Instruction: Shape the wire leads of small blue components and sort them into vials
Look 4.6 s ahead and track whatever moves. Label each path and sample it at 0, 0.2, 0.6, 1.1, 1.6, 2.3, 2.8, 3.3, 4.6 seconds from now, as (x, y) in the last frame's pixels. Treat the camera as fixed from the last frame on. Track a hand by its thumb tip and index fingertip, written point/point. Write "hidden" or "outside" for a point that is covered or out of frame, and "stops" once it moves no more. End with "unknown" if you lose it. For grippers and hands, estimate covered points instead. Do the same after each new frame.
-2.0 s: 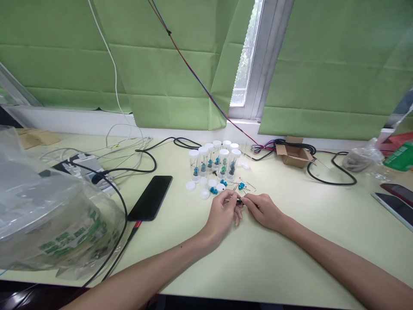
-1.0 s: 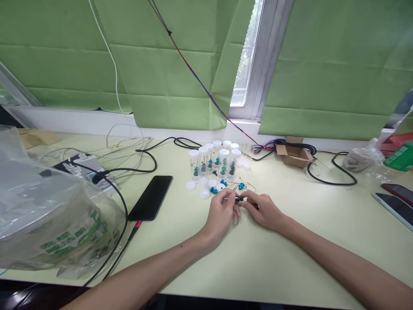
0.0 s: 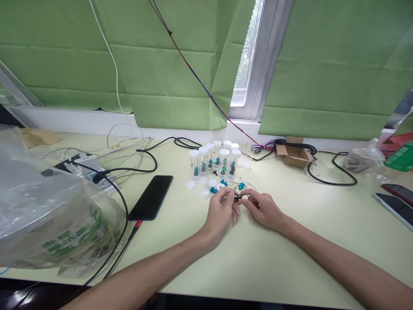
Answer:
right hand: (243, 200)/(240, 199) (242, 204)/(239, 197) (242, 203)/(240, 200) (243, 201)/(242, 206) (244, 199)/(249, 212) (242, 203)/(239, 198) (243, 201)/(239, 202) (244, 200)/(246, 211) (242, 202)/(240, 201)

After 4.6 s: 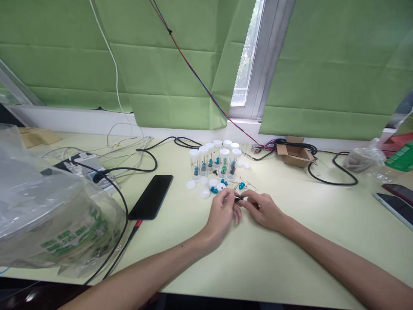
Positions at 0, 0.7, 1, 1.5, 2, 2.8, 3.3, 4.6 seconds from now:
right hand: (242, 202)/(240, 201) (244, 200)/(247, 211) (242, 200)/(240, 199) (241, 203)/(239, 199) (243, 201)/(242, 205) (242, 201)/(241, 202) (241, 203)/(239, 200) (241, 204)/(239, 198)

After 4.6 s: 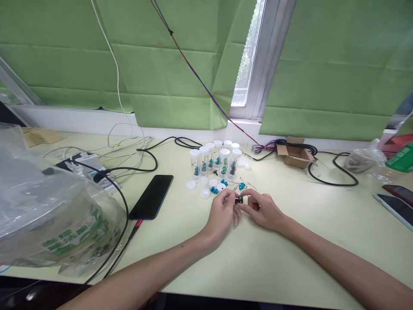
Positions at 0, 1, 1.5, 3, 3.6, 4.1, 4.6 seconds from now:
right hand: (241, 205)/(240, 199) (242, 203)/(243, 206) (243, 200)/(248, 212) (243, 203)/(244, 209) (243, 202)/(248, 213) (242, 202)/(248, 211) (250, 190)/(248, 191)

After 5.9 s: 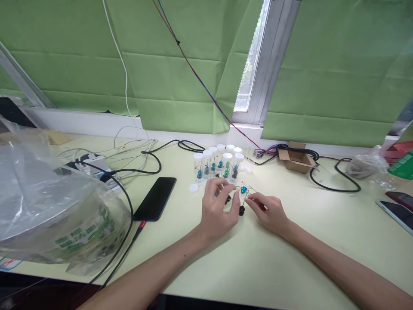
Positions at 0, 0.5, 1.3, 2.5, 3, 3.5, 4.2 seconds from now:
small black component with wire leads: (241, 210) (242, 209) (242, 210) (251, 197) (255, 191) (252, 197) (248, 202)
clear plastic vial: (208, 188) (208, 185) (207, 180) (234, 193) (237, 198) (240, 202) (241, 206)
left hand: (235, 194)/(238, 190) (215, 178)/(202, 165) (215, 177)/(211, 171) (241, 197)/(239, 185) (242, 204)/(243, 190) (246, 209)/(248, 192) (248, 211)/(250, 195)
right hand: (248, 201)/(249, 205) (251, 201)/(252, 211) (247, 201)/(244, 204) (265, 185)/(263, 196) (274, 179)/(274, 189) (268, 183)/(269, 193) (261, 187)/(264, 195)

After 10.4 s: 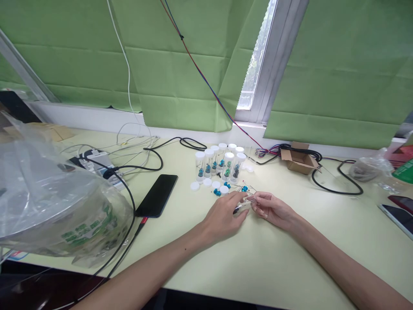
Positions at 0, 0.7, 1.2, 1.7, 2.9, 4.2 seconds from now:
small black component with wire leads: (236, 210) (235, 210) (235, 211) (235, 211) (234, 209) (230, 199)
clear plastic vial: (242, 207) (243, 207) (243, 207) (243, 208) (242, 205) (230, 191)
left hand: (247, 210)/(251, 198) (247, 209)/(249, 199) (247, 211)/(250, 201) (246, 212)/(249, 203) (246, 209)/(248, 199) (245, 196)/(234, 186)

